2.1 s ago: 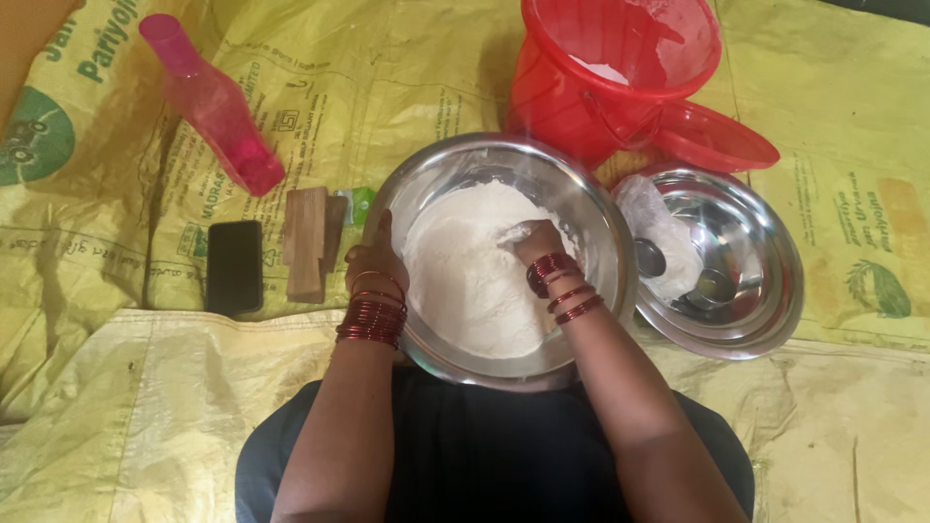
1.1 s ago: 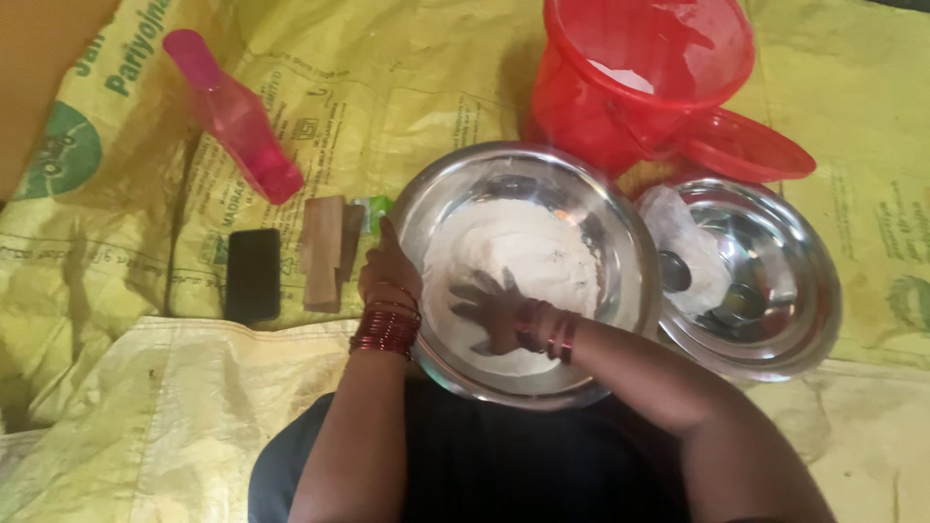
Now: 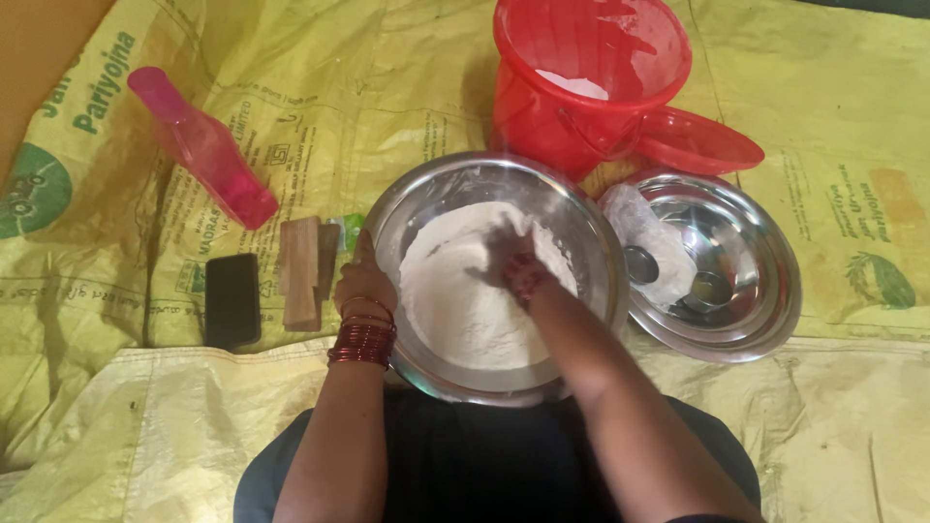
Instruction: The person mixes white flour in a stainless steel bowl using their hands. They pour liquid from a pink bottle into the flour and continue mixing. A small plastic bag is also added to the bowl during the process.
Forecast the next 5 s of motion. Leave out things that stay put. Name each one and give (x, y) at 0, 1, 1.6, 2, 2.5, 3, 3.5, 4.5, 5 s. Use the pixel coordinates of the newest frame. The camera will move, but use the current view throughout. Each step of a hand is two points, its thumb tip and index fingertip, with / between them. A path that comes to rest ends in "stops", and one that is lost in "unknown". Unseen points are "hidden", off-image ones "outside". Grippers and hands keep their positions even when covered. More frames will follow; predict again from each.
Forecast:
right hand: (469, 273)/(487, 233) (477, 270)/(477, 259) (428, 311)/(437, 262) (509, 288)/(499, 274) (444, 276)/(461, 242) (522, 251)/(515, 244) (476, 355)/(478, 305) (442, 309)/(434, 279) (507, 253)/(513, 238)

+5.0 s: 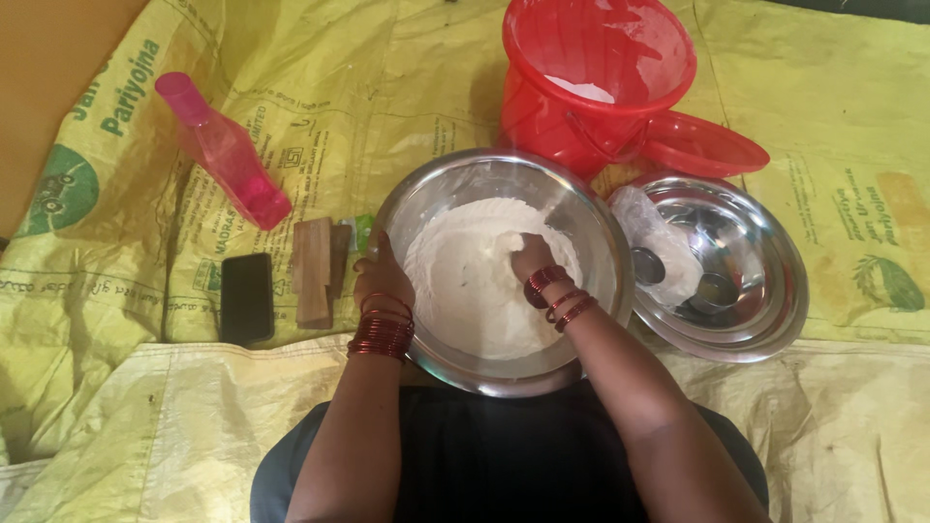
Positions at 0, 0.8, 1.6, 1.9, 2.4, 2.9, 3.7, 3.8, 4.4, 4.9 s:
right hand: (514, 251)/(519, 236) (497, 332)/(531, 287) (492, 247)/(505, 260) (502, 230)/(520, 234) (441, 325)/(428, 273) (515, 257)/(518, 242) (442, 271)/(461, 237) (443, 301)/(444, 259) (496, 260)/(499, 243) (476, 276)/(489, 240)

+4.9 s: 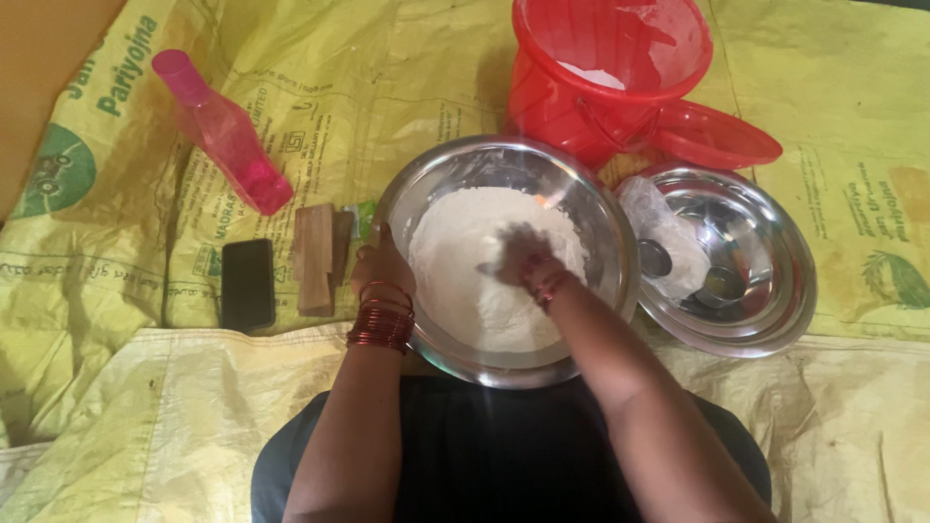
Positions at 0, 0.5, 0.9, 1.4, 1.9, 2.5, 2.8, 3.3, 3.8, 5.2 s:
right hand: (478, 271)/(492, 233) (484, 335)/(483, 291) (501, 243)/(510, 239) (517, 232)/(516, 241) (474, 224)/(507, 218) (531, 284)/(513, 260) (485, 285)/(480, 277) (491, 274)/(517, 238) (456, 299)/(448, 282) (496, 287)/(490, 280)

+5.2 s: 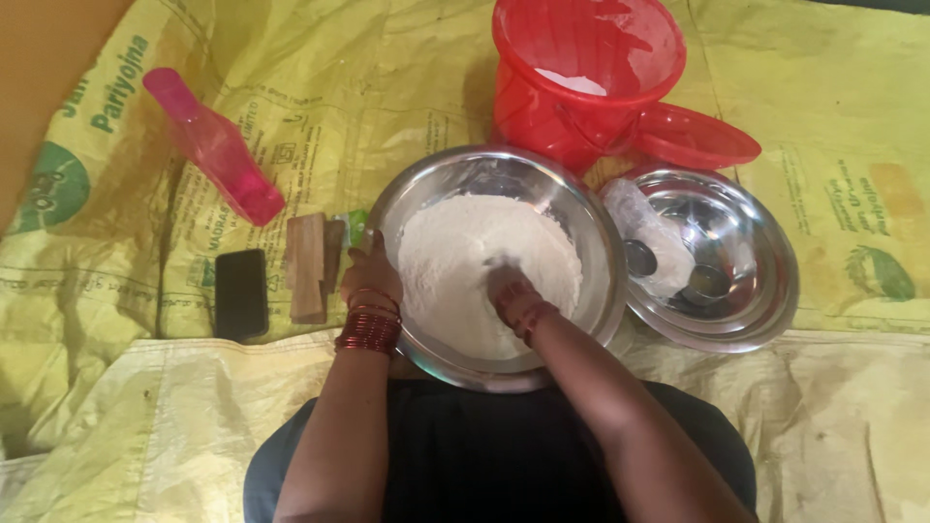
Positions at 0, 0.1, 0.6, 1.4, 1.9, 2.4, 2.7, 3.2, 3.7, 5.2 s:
right hand: (490, 291)/(484, 285) (492, 310)/(489, 306) (479, 324)/(479, 321) (489, 243)/(488, 240) (473, 316)/(446, 304) (534, 304)/(515, 307) (527, 280)/(516, 275) (532, 248)/(536, 245) (420, 267)/(437, 224) (478, 336)/(444, 288)

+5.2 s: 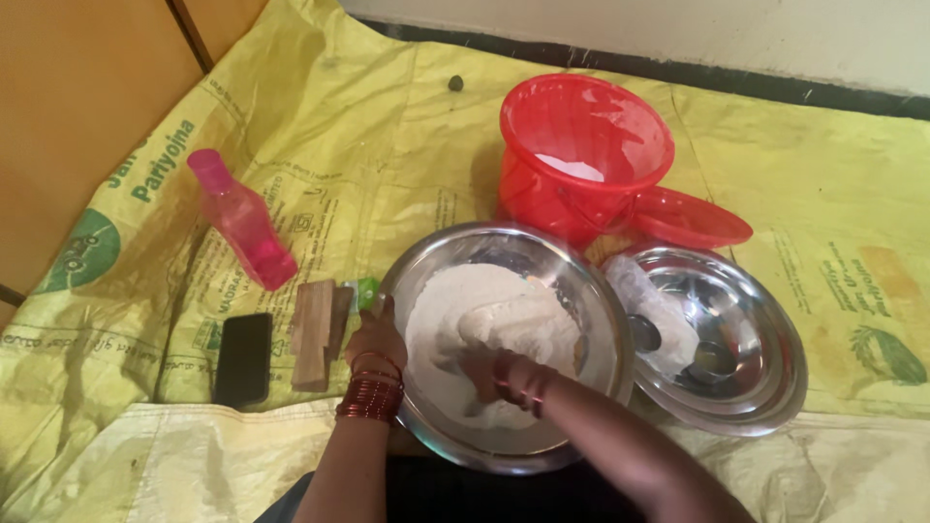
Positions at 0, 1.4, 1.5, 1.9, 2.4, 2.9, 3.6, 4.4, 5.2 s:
left hand: (388, 332)/(387, 296) (385, 328)/(385, 295) (387, 329)/(385, 294) (386, 332)/(384, 295) (418, 297)/(410, 287) (394, 288)/(416, 289) (400, 305)/(418, 304) (435, 317)/(435, 323) (275, 180)/(205, 157)
right hand: (474, 410)/(440, 359) (508, 354)/(532, 324) (508, 388)/(533, 359) (458, 352)/(452, 339) (503, 309)/(521, 302) (443, 366)/(459, 324) (522, 325)/(519, 313) (505, 332)/(506, 329) (521, 334)/(523, 327)

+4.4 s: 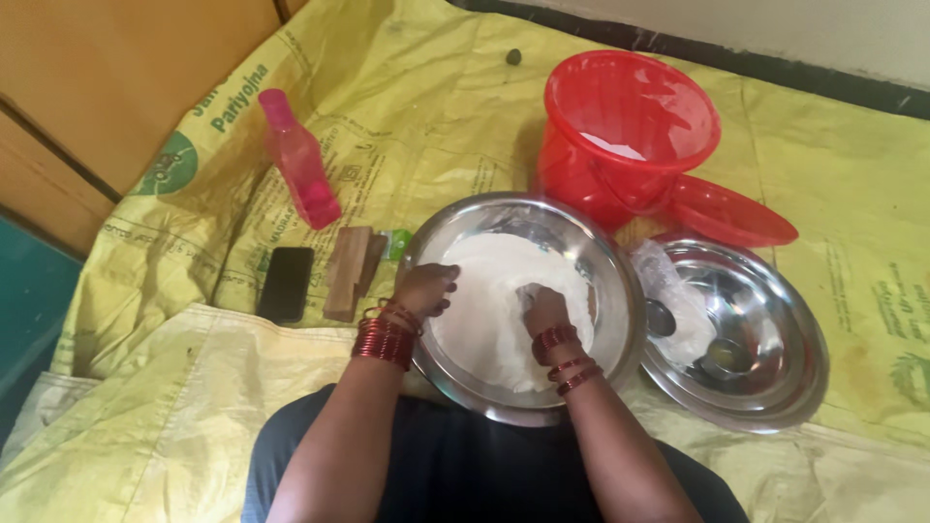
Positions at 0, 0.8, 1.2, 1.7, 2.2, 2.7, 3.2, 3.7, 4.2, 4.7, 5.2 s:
pink plastic bottle: (298, 160) (298, 160) (320, 173) (316, 182) (350, 222) (364, 256) (356, 268) (370, 297) (377, 293) (374, 290) (378, 297)
left hand: (454, 270)/(454, 278) (325, 121)/(266, 92) (326, 135)/(288, 107) (326, 137)/(289, 114) (359, 176)/(325, 157) (385, 227)/(363, 206) (368, 239)/(352, 222) (381, 268)/(370, 246) (397, 272)/(392, 246) (390, 279)/(390, 238) (405, 290)/(384, 228)
right hand: (519, 298)/(521, 295) (534, 303)/(538, 296) (532, 305)/(537, 298) (547, 314)/(547, 305) (529, 280)/(546, 280) (539, 280)/(548, 275) (543, 293)/(551, 291) (547, 305)/(561, 301) stops

